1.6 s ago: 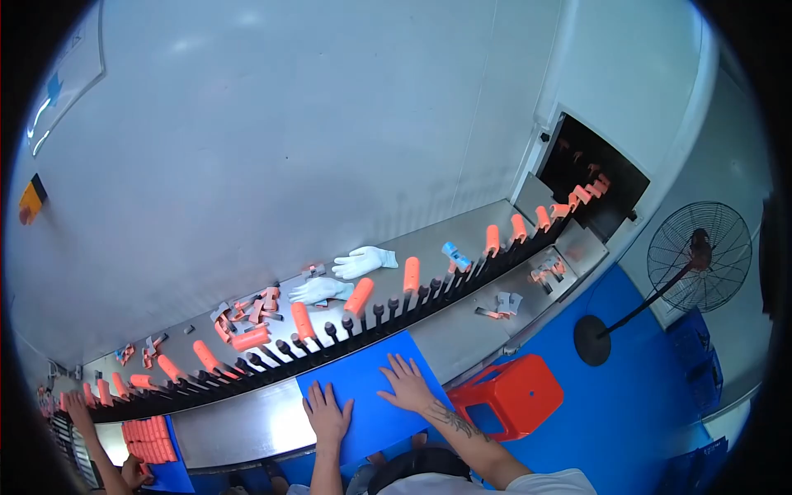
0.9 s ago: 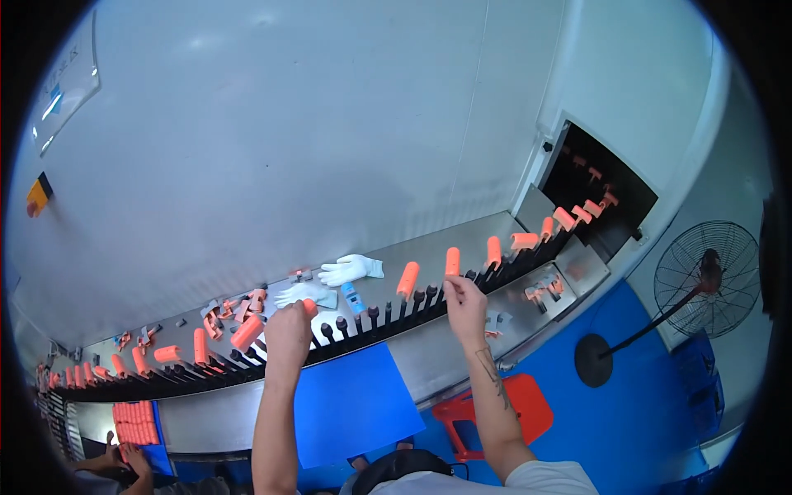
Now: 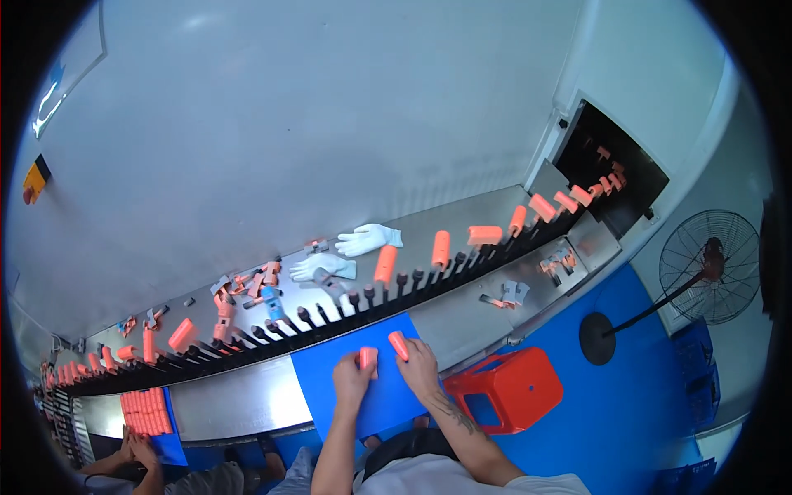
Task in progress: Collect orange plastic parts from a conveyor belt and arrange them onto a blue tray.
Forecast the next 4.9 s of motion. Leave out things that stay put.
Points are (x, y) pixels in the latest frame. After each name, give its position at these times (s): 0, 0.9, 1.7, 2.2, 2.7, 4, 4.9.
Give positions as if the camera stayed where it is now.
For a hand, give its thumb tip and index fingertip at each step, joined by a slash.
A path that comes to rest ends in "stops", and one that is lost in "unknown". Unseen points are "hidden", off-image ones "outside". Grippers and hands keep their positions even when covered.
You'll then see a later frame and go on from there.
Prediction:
orange plastic shell: (398, 345) (427, 295) stops
orange plastic shell: (368, 361) (400, 307) stops
orange plastic shell: hidden (523, 213) (511, 216) (493, 300) (521, 265) stops
orange plastic shell: hidden (487, 228) (476, 228) (480, 222) (502, 268) (599, 211) (599, 211)
orange plastic shell: hidden hidden hidden hidden hidden (594, 171) (606, 229)
orange plastic shell: hidden hidden hidden hidden hidden (588, 175) (605, 229)
left hand: (377, 368)/(362, 357) (440, 347)/(416, 327) (500, 230)/(489, 234) (501, 229)/(498, 219) (518, 264)/(508, 267) (589, 180)/(586, 180) (611, 236)/(602, 232)
right hand: (397, 358)/(403, 340) (464, 334)/(467, 315) (528, 222)/(532, 220) (510, 293)/(502, 288) (541, 264)/(546, 240) (597, 177)/(599, 175) (612, 234)/(610, 226)

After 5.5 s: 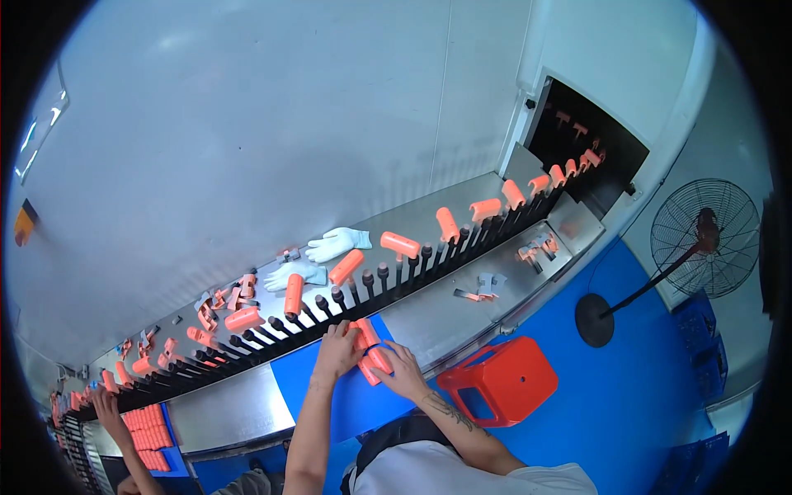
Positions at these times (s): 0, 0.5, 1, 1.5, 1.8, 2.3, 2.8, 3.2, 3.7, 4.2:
orange plastic shell: (369, 332) (409, 314) (420, 317) stops
orange plastic shell: (294, 368) (367, 338) (389, 333) stops
orange plastic shell: (381, 360) (424, 344) (457, 326) (474, 319) (480, 312) (518, 258) stops
orange plastic shell: hidden hidden hidden hidden hidden hidden (565, 168) (566, 139) (536, 256) (561, 229)
orange plastic shell: hidden hidden hidden hidden hidden hidden hidden (536, 149) (515, 254) (552, 233)
left hand: (360, 353)/(357, 331) (376, 356)/(358, 336) (449, 345)/(429, 327) (473, 333)/(457, 320) (473, 315)/(460, 296) (508, 284)/(500, 271) (552, 179)/(551, 178) (547, 148)/(532, 152) (519, 266)/(520, 253) (560, 244)/(553, 233)
right hand: (374, 371)/(381, 347) (417, 321)/(417, 306) (462, 339)/(469, 306) (491, 318)/(494, 284) (514, 300)/(515, 276) (554, 252)/(552, 248) (571, 174)/(566, 163) (569, 144)/(563, 143) (543, 270)/(537, 258) (567, 239)/(569, 219)

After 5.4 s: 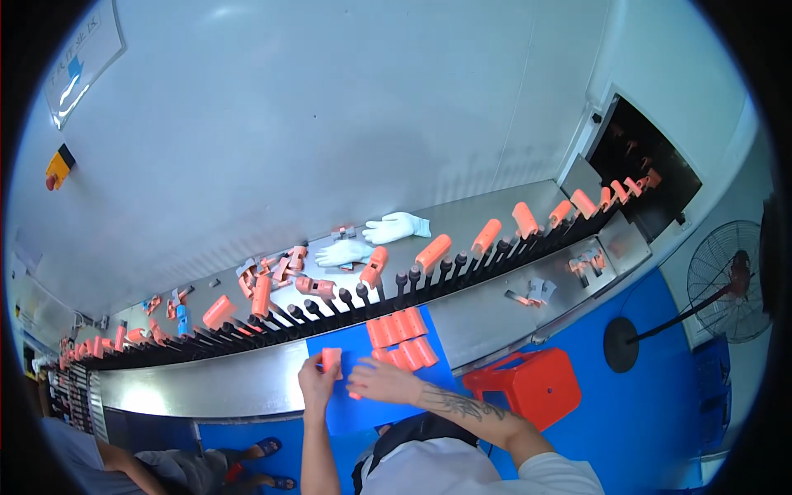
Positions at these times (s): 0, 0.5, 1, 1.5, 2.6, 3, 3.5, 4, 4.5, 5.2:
orange plastic shell: (332, 363) (399, 327) (411, 323) stops
orange plastic shell: (355, 391) (403, 364) (445, 345) hidden (467, 327) stops
orange plastic shell: hidden hidden hidden (538, 217) (530, 276) (557, 264) (471, 305) (448, 314) stops
orange plastic shell: hidden hidden hidden (573, 203) (550, 310) (582, 282) (520, 318) (497, 330) stops
orange plastic shell: hidden hidden hidden hidden hidden (606, 189) (616, 179) (627, 187) (638, 271) (659, 258)
orange plastic shell: hidden hidden hidden hidden hidden (576, 198) (596, 189) (609, 218) (608, 302) (691, 226)
left hand: (336, 364)/(323, 356) (401, 339)/(386, 327) (458, 358)/(438, 336) (531, 287)/(526, 266) (535, 277)/(523, 277) (558, 267)/(547, 262) (634, 183)/(625, 186) (648, 206)/(643, 199) (640, 276)/(631, 280) (680, 199)/(675, 199)
right hand: (362, 393)/(349, 389) (448, 377)/(451, 368) (490, 348)/(503, 330) (575, 249)/(579, 238) (552, 310)/(546, 307) (590, 301)/(583, 291) (640, 173)/(640, 181) (654, 184)/(648, 181) (655, 258)/(657, 252) (683, 184)/(679, 186)

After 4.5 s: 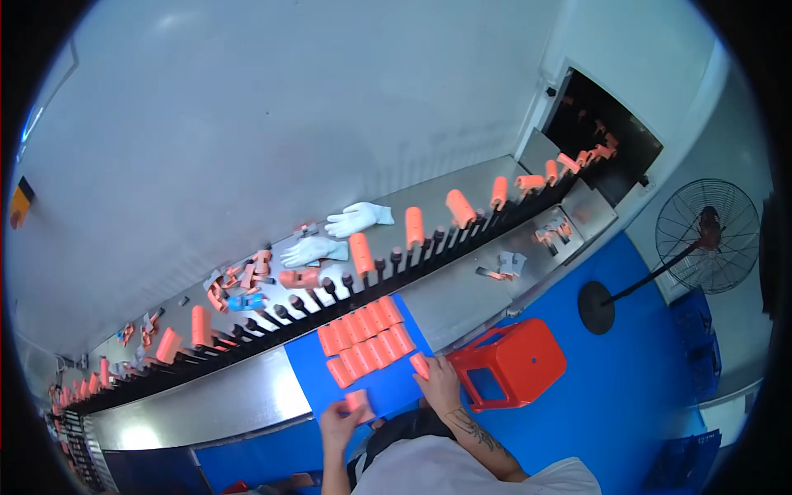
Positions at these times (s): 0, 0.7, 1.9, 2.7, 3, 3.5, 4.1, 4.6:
orange plastic shell: (421, 366) (556, 286) stops
orange plastic shell: (359, 405) (564, 269) stops
orange plastic shell: hidden (495, 191) (545, 308) (554, 277) stops
orange plastic shell: hidden (453, 209) (532, 311) (544, 286) stops
orange plastic shell: hidden hidden (563, 162) (575, 156) (563, 152) (588, 272) (607, 245) (543, 290)
orange plastic shell: hidden hidden (533, 173) (562, 156) (574, 149) (593, 267) (615, 241) (679, 148)
left hand: (360, 405)/(347, 405) (471, 279)/(461, 277) (533, 338)/(534, 320) (582, 154)/(573, 155) (581, 155)/(578, 150) (599, 264)/(585, 269) (615, 236)/(605, 235) (622, 139)/(618, 141)
right hand: (415, 373)/(426, 360) (515, 228)/(510, 231) (548, 322)/(549, 307) (597, 149)/(592, 135) (593, 147)/(591, 147) (614, 261)/(614, 253) (630, 223)/(628, 223) (624, 136)/(624, 137)

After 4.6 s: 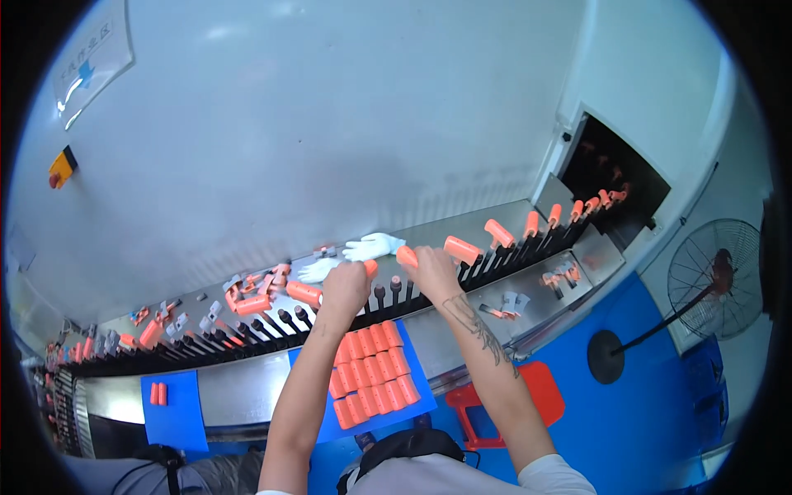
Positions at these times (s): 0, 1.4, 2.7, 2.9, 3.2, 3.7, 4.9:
blue tray: (363, 381) (363, 381) (363, 381) (363, 381) (363, 381) (525, 303) (587, 441)
orange plastic shell: (370, 267) (398, 366) (675, 487) hidden hidden hidden hidden
orange plastic shell: (407, 257) (377, 331) stops
orange plastic shell: hidden hidden (495, 247) (512, 309) (528, 300) hidden hidden
orange plastic shell: hidden hidden (554, 237) (537, 339) (542, 320) hidden hidden
left hand: (373, 275)/(362, 278) (399, 359)/(388, 355) (502, 248)/(492, 248) (508, 318)/(511, 305) (521, 311)/(527, 291) (539, 326)/(533, 326) (644, 454)/(636, 464)
right hand: (406, 260)/(419, 259) (417, 352)/(407, 348) (556, 242)/(545, 241) (542, 341)/(537, 332) (540, 326)/(544, 320) (604, 275)/(601, 275) (623, 385)/(616, 389)

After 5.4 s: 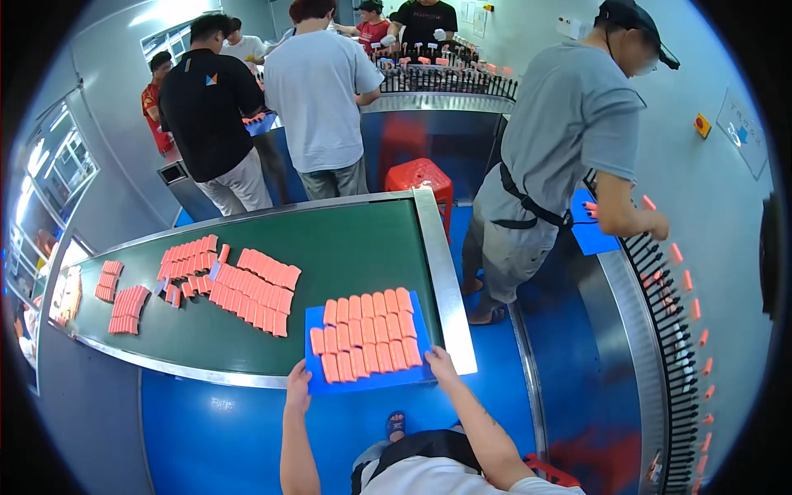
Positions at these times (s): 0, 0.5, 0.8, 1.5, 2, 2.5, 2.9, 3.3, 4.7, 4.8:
blue tray: (368, 343) (365, 372) (369, 416) (553, 406) (639, 425) (526, 439) stops
orange plastic shell: hidden hidden hidden hidden (691, 478) (691, 478) (687, 473) outside hidden hidden
orange plastic shell: hidden hidden hidden hidden (703, 458) (703, 458) (693, 466) (640, 494) hidden hidden
left hand: (311, 374)/(309, 362) (302, 399)/(302, 385) (302, 445)/(300, 430) (489, 437)/(484, 419) (630, 400)/(641, 388) (680, 454)/(685, 453) (689, 459)/(693, 455) outside/(638, 486) unknown
right hand: (425, 355)/(424, 351) (426, 388)/(424, 385) (442, 430)/(435, 429) (579, 450)/(576, 444) (615, 467)/(618, 471) (677, 480)/(682, 482) (680, 481)/(682, 479) outside unknown

